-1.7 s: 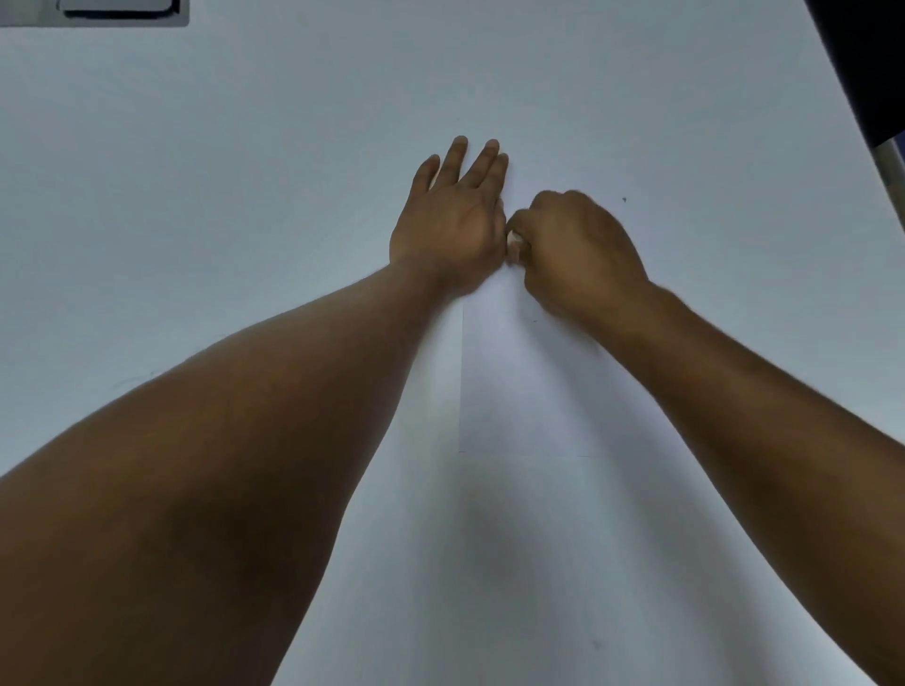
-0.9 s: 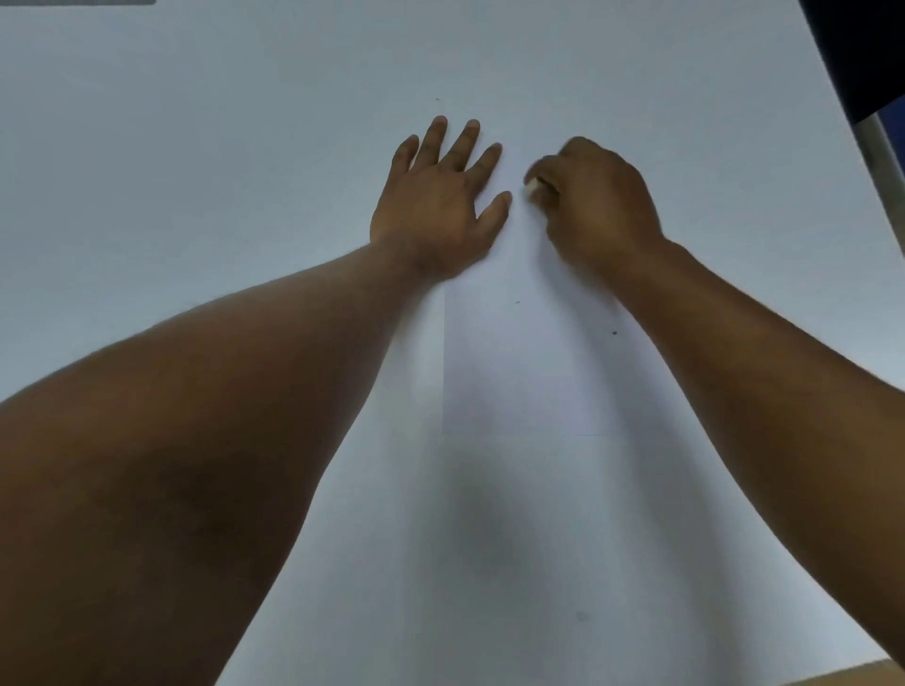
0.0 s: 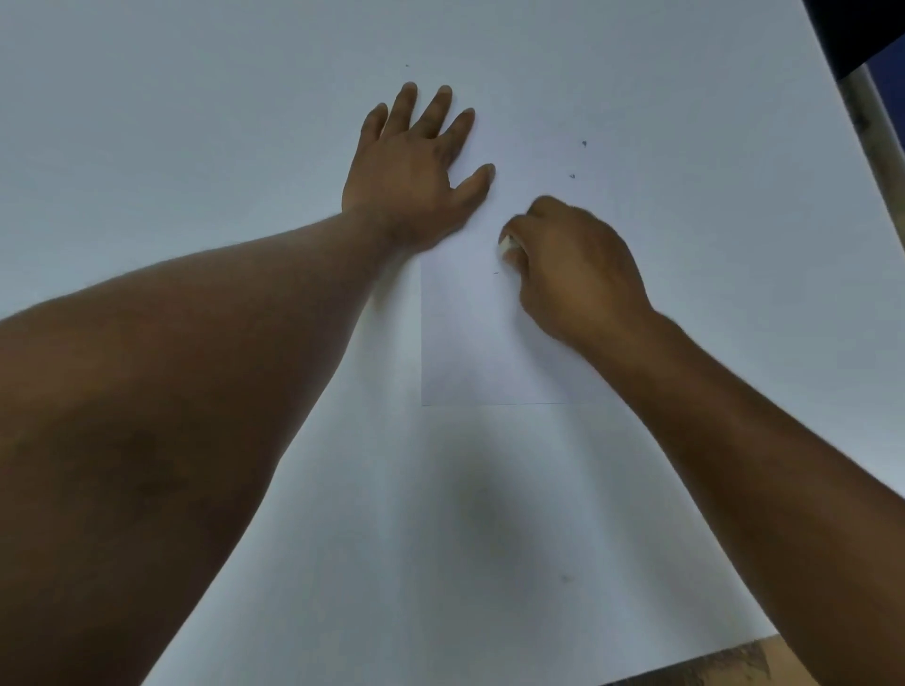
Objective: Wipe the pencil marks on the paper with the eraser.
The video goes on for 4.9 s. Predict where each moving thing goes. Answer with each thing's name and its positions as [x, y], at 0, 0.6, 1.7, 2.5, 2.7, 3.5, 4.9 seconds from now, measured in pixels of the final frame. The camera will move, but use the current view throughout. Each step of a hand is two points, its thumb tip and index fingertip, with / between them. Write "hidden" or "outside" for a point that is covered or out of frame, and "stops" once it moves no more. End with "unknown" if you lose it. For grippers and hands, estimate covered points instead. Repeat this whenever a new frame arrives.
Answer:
small white eraser: [505, 248] [435, 298] [510, 356] [551, 301] [573, 332] [650, 226] [584, 187]
left hand: [485, 170]/[460, 110] [478, 171]/[455, 113] [486, 173]/[458, 115] [491, 174]/[461, 112] [488, 175]/[458, 113] [486, 173]/[478, 119] [483, 168]/[475, 117]
right hand: [527, 255]/[511, 249] [465, 304]/[443, 296] [533, 360]/[504, 353] [572, 299]/[546, 289] [604, 337]/[570, 327] [637, 227]/[632, 227] [570, 187]/[567, 190]

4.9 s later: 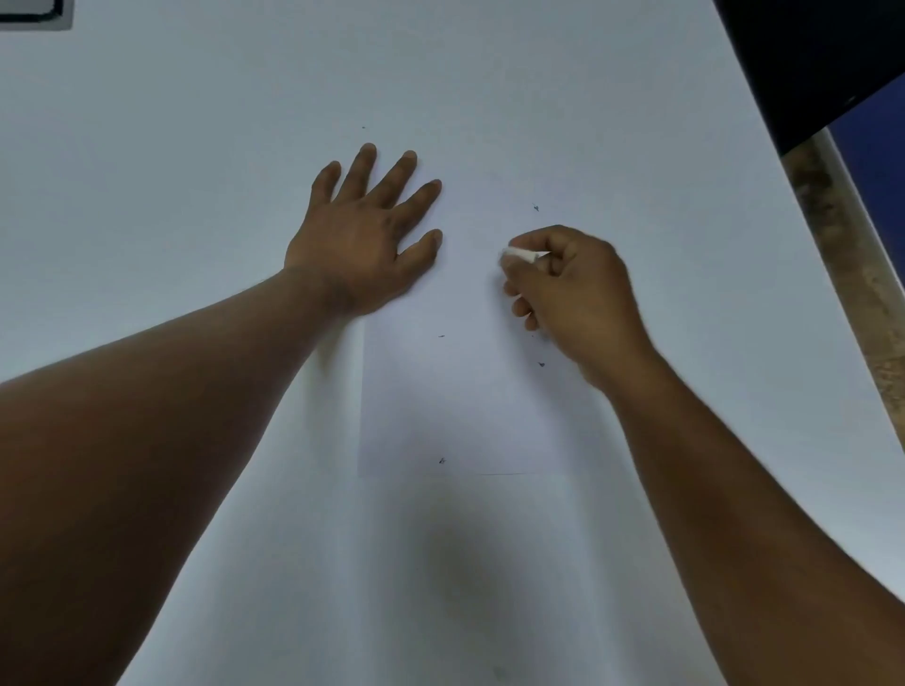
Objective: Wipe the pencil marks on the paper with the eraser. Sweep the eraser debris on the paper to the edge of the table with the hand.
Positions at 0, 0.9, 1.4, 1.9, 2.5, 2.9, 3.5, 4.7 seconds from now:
small white eraser: [525, 256] [590, 277] [496, 404] [422, 514] [562, 392] [611, 402] stops
right hand: [513, 255]/[511, 256] [578, 290]/[567, 275] [499, 410]/[497, 364] [434, 510]/[422, 457] [567, 398]/[558, 376] [612, 421]/[622, 380] [420, 487]/[470, 403] [418, 384]/[476, 307]

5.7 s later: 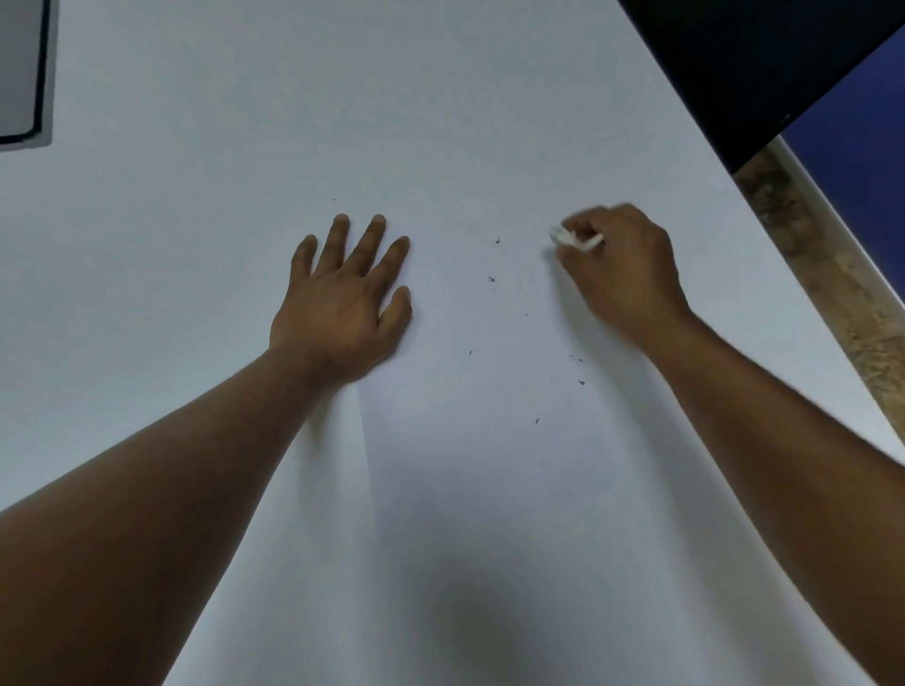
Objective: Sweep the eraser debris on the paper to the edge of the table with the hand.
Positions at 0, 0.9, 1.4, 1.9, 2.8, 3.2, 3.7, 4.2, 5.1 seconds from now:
small white eraser: [574, 239] [534, 192] stops
white sheet of paper: [474, 365] [474, 365] [474, 365] [474, 365] [474, 365] [474, 365] [474, 365] [486, 451] [479, 436]
left hand: [402, 290]/[396, 240] [392, 280]/[394, 234] [390, 283]/[394, 238] [393, 283]/[394, 237] [391, 283]/[394, 238] [392, 286]/[394, 240] [400, 290]/[396, 240] [409, 358]/[410, 298] [402, 355]/[403, 295]
right hand: [559, 239]/[563, 235] [390, 372]/[408, 312] [558, 356]/[606, 310] [560, 403]/[608, 352] [595, 414]/[641, 358] [584, 472]/[618, 403] [485, 496]/[513, 411] [413, 401]/[429, 341] [485, 329]/[526, 283]

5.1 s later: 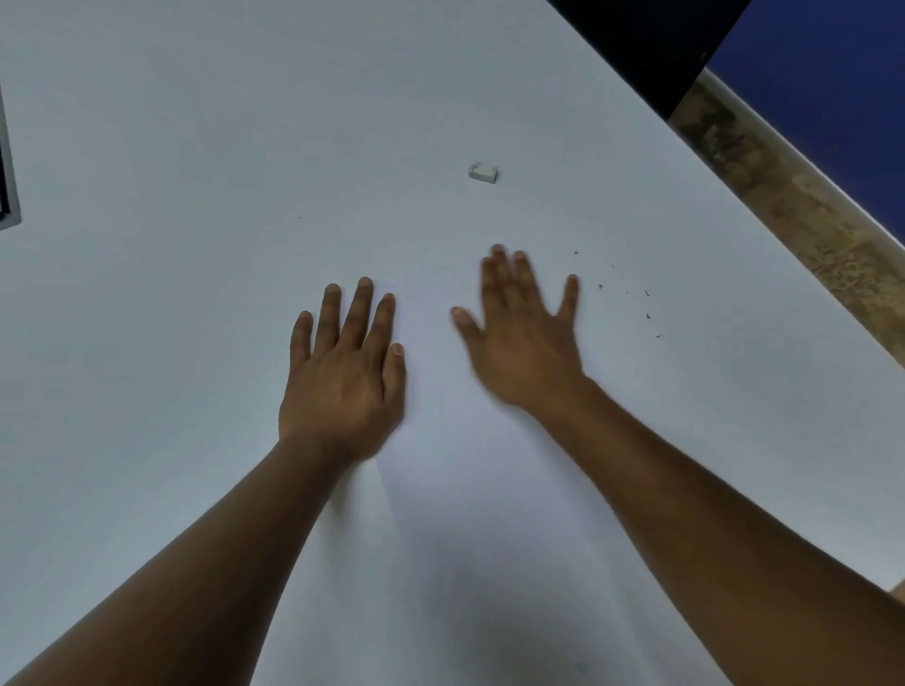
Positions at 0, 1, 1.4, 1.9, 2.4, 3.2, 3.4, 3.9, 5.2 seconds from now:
dark eraser debris: [636, 297] [636, 297] [636, 297] [636, 297] [636, 297] [636, 297] [636, 297] [636, 297] [710, 297]
left hand: [391, 344]/[381, 291] [390, 343]/[380, 295] [385, 340]/[367, 292] [384, 339]/[362, 291] [379, 341]/[362, 292] [384, 338]/[362, 294] [376, 336]/[342, 292] [523, 372]/[487, 320] [697, 293]/[669, 251]
right hand: [463, 305]/[492, 256] [640, 312]/[674, 274] [406, 371]/[403, 315] [516, 289]/[549, 252] [526, 294]/[561, 259] [601, 292]/[630, 256] [568, 368]/[580, 319] [578, 388]/[582, 331] [694, 408]/[690, 351]

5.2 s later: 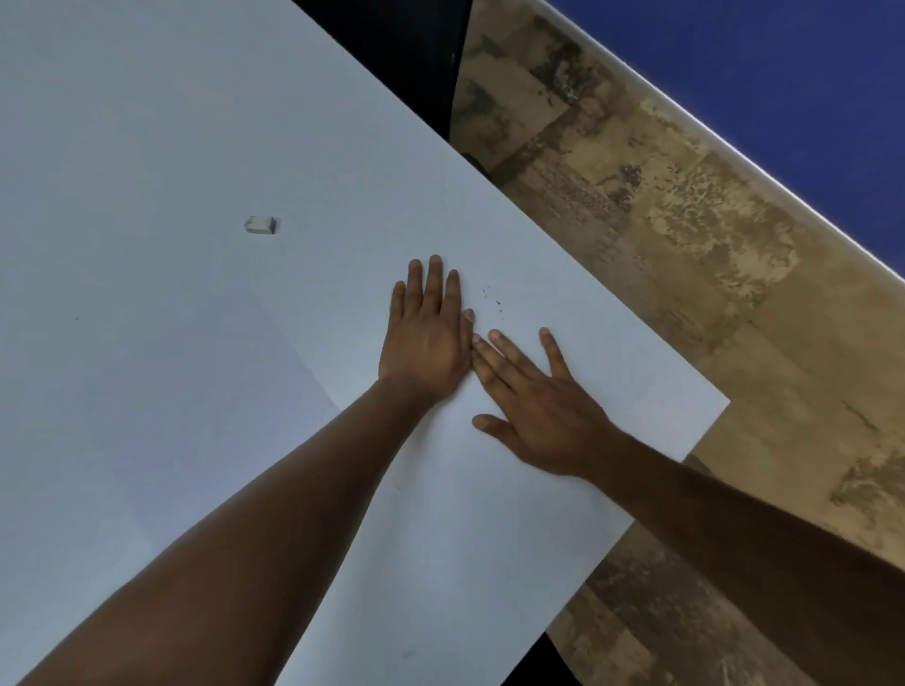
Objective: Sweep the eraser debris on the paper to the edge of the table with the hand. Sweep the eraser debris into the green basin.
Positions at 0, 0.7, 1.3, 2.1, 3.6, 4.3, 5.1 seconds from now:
green plastic basin: hidden hidden hidden [792, 434] [581, 392] [609, 381] [782, 226]
left hand: [467, 308]/[447, 267] [494, 346]/[480, 299] [503, 315]/[502, 304] [648, 323]/[624, 293] [568, 400]/[538, 390] [583, 417]/[565, 410] [740, 283]/[677, 279]
right hand: [478, 412]/[479, 355] [536, 363]/[532, 325] [550, 306]/[543, 285] [690, 310]/[659, 283] [613, 378]/[612, 351] [661, 373]/[657, 357] [827, 225]/[825, 183]

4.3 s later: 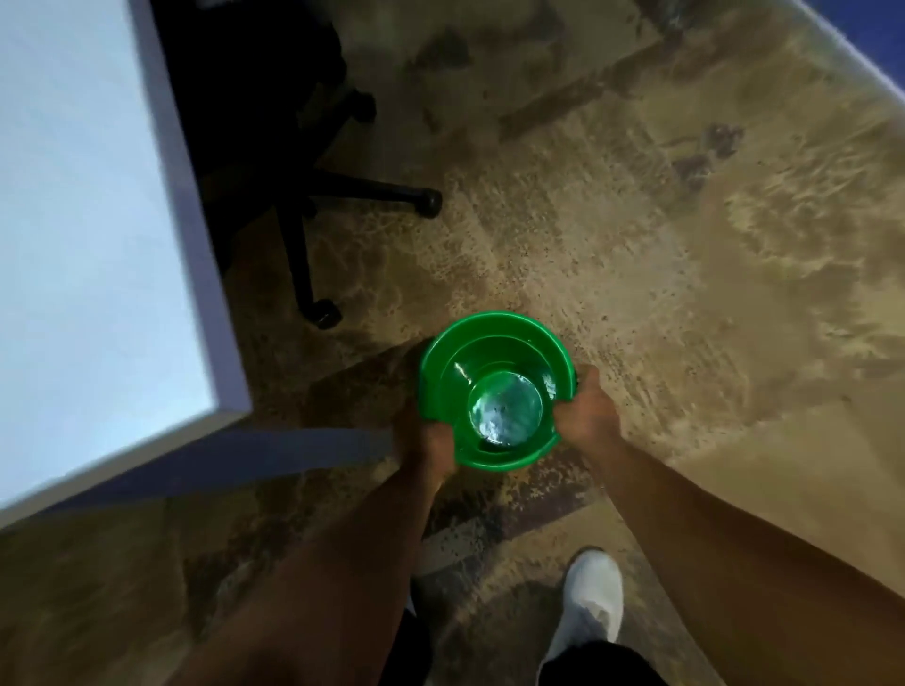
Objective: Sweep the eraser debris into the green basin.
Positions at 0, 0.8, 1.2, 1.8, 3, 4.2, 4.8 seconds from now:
green plastic basin: [498, 390] outside outside outside [270, 32] stops
left hand: [436, 425]/[426, 409] [273, 77]/[212, 79] outside outside outside outside outside
right hand: [559, 400]/[570, 375] outside outside outside [353, 64]/[357, 35] [347, 66]/[341, 39] [343, 63]/[345, 40]

